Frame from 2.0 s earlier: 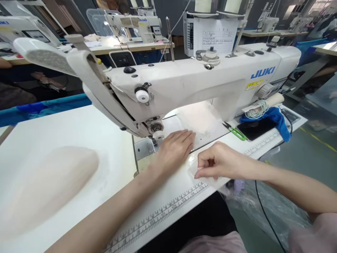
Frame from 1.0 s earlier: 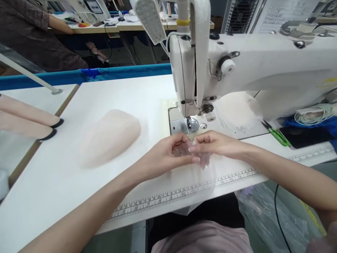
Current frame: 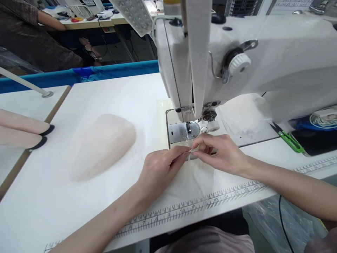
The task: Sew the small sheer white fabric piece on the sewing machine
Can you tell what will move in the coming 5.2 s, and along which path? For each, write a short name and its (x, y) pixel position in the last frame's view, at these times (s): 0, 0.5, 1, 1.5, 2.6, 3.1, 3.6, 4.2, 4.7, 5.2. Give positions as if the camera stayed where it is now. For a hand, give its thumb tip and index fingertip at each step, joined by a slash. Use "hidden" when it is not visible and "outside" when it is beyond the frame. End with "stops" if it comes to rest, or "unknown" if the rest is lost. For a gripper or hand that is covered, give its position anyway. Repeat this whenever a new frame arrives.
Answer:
small sheer white fabric piece: (192, 169) (192, 170) (191, 171) (191, 170) (195, 155) (193, 150) (193, 149) (194, 148) (196, 154) (191, 137)
left hand: (186, 151)/(187, 152) (185, 152)/(187, 153) (187, 152)/(185, 156) (189, 157)/(197, 154) (193, 159)/(194, 149) (191, 151)/(193, 140) (191, 151)/(192, 139) (191, 149)/(194, 137) (179, 158)/(186, 165) (194, 142)/(182, 148)
right hand: (195, 152)/(192, 151) (195, 152)/(193, 150) (194, 154)/(191, 153) (200, 162)/(198, 169) (199, 135)/(199, 137) (198, 140)/(198, 135) (198, 139)/(198, 134) (203, 135)/(198, 133) (205, 150)/(205, 153) (203, 132)/(198, 133)

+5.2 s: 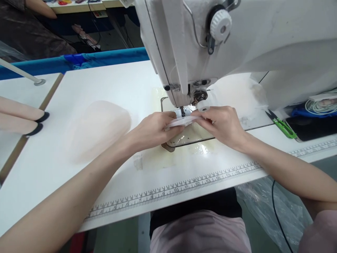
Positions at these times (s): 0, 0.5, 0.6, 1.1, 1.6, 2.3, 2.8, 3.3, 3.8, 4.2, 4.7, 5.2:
small sheer white fabric piece: (184, 122) (188, 142) (189, 142) (186, 137) (186, 128) (186, 133) (185, 127) (185, 127) (185, 125) (184, 123) (181, 128) (183, 130)
left hand: (187, 127)/(176, 133) (182, 149)/(191, 139) (181, 149)/(191, 139) (180, 143)/(190, 133) (180, 132)/(187, 121) (179, 142)/(189, 132) (179, 132)/(186, 124) (179, 134)/(186, 127) (178, 129)/(186, 124) (178, 128)/(185, 122) (173, 130)/(178, 127) (178, 132)/(183, 124)
right hand: (195, 116)/(191, 119) (197, 135)/(197, 144) (197, 135)/(196, 144) (196, 131)/(192, 136) (194, 123)/(190, 124) (191, 129)/(193, 133) (193, 120)/(189, 124) (195, 119)/(190, 124) (196, 117)/(189, 123) (194, 117)/(188, 122) (197, 126)/(186, 130) (188, 133)/(188, 133)

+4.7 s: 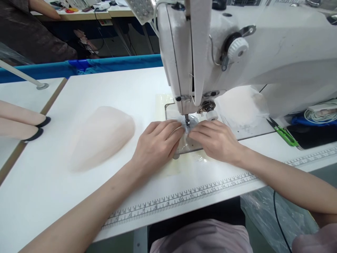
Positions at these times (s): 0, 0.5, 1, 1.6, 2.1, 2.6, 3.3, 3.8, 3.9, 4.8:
left hand: (179, 137)/(184, 134) (183, 139)/(188, 131) (191, 147)/(191, 131) (191, 146)/(191, 131) (184, 146)/(188, 144) (186, 149)/(192, 139) (186, 144)/(190, 133) (185, 143)/(191, 134) (186, 144)/(191, 134) (187, 143)/(187, 131)
right hand: (203, 133)/(191, 137) (194, 140)/(193, 139) (197, 134)/(193, 125) (196, 134)/(193, 124) (193, 158)/(194, 140) (199, 142)/(196, 146) (199, 137)/(194, 141) (198, 134)/(191, 136) (198, 134)/(191, 136) (201, 131)/(193, 132)

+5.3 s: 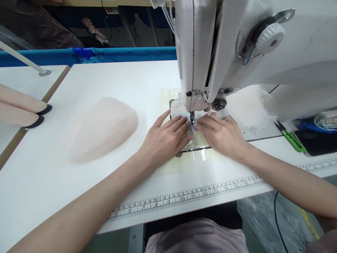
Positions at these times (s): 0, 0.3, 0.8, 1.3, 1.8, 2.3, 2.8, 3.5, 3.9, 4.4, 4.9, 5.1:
small sheer white fabric piece: (192, 125) (192, 126) (191, 134) (191, 147) (190, 147) (190, 145) (188, 148) (187, 148) (185, 151) stops
left hand: (191, 136)/(191, 122) (191, 133)/(190, 119) (191, 145)/(196, 134) (187, 141)/(182, 143) (181, 145)/(181, 134) (189, 146)/(186, 145) (194, 144)/(188, 142) (184, 141)/(189, 142) (188, 142)/(188, 144) (186, 143)/(191, 145) (187, 145)/(192, 147) (187, 145)/(190, 148)
right hand: (205, 126)/(196, 125) (206, 127)/(197, 126) (211, 125)/(199, 122) (195, 143)/(195, 136) (196, 149)/(195, 143) (198, 144)/(194, 136) (198, 145)/(198, 136) (200, 142)/(197, 139) (198, 147)/(195, 141) (198, 148)/(195, 141) (198, 149)/(194, 147) (200, 148)/(192, 147)

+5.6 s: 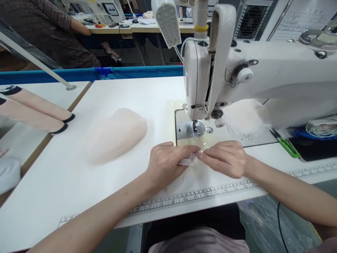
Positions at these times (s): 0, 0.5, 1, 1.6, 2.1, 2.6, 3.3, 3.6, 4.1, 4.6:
small sheer white fabric piece: (191, 162) (191, 152) (192, 147) (192, 147) (193, 145) (193, 144) (192, 136) (192, 137) (195, 143) (195, 141)
left hand: (194, 152)/(198, 151) (194, 151)/(193, 147) (197, 156)/(203, 147) (195, 147)/(202, 136) (196, 146)/(200, 135) (195, 143)/(200, 133) (181, 135)/(192, 135) (195, 137)/(192, 142) (195, 149)/(199, 142) (192, 149)/(200, 141)
right hand: (205, 158)/(200, 163) (198, 145)/(198, 147) (199, 137)/(199, 140) (209, 138)/(201, 138) (208, 139)/(200, 135) (208, 138)/(201, 134) (203, 133)/(199, 133) (203, 130)/(200, 131) (205, 139)/(202, 143) (206, 138)/(201, 143)

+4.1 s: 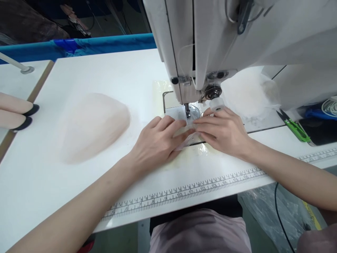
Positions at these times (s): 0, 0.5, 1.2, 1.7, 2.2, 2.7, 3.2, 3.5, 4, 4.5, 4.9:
small sheer white fabric piece: (187, 132) (187, 130) (188, 124) (187, 122) (187, 122) (187, 121) (185, 119) (180, 125) (187, 127) (189, 124) (188, 123)
left hand: (188, 140)/(193, 131) (184, 140)/(194, 130) (180, 139)/(196, 130) (180, 136)/(191, 125) (180, 131)/(192, 122) (179, 129)/(190, 119) (190, 143)/(184, 114) (171, 125)/(184, 121) (177, 129)/(190, 124) (186, 138)/(192, 123) (186, 138)/(192, 123)
right hand: (200, 128)/(196, 132) (201, 126)/(196, 132) (204, 122)/(193, 124) (203, 121)/(194, 122) (203, 120)/(194, 119) (203, 120)/(193, 116) (206, 118)/(195, 119) (199, 129)/(187, 133) (200, 130)/(195, 127) (197, 122)/(192, 113) (198, 122)/(193, 113)

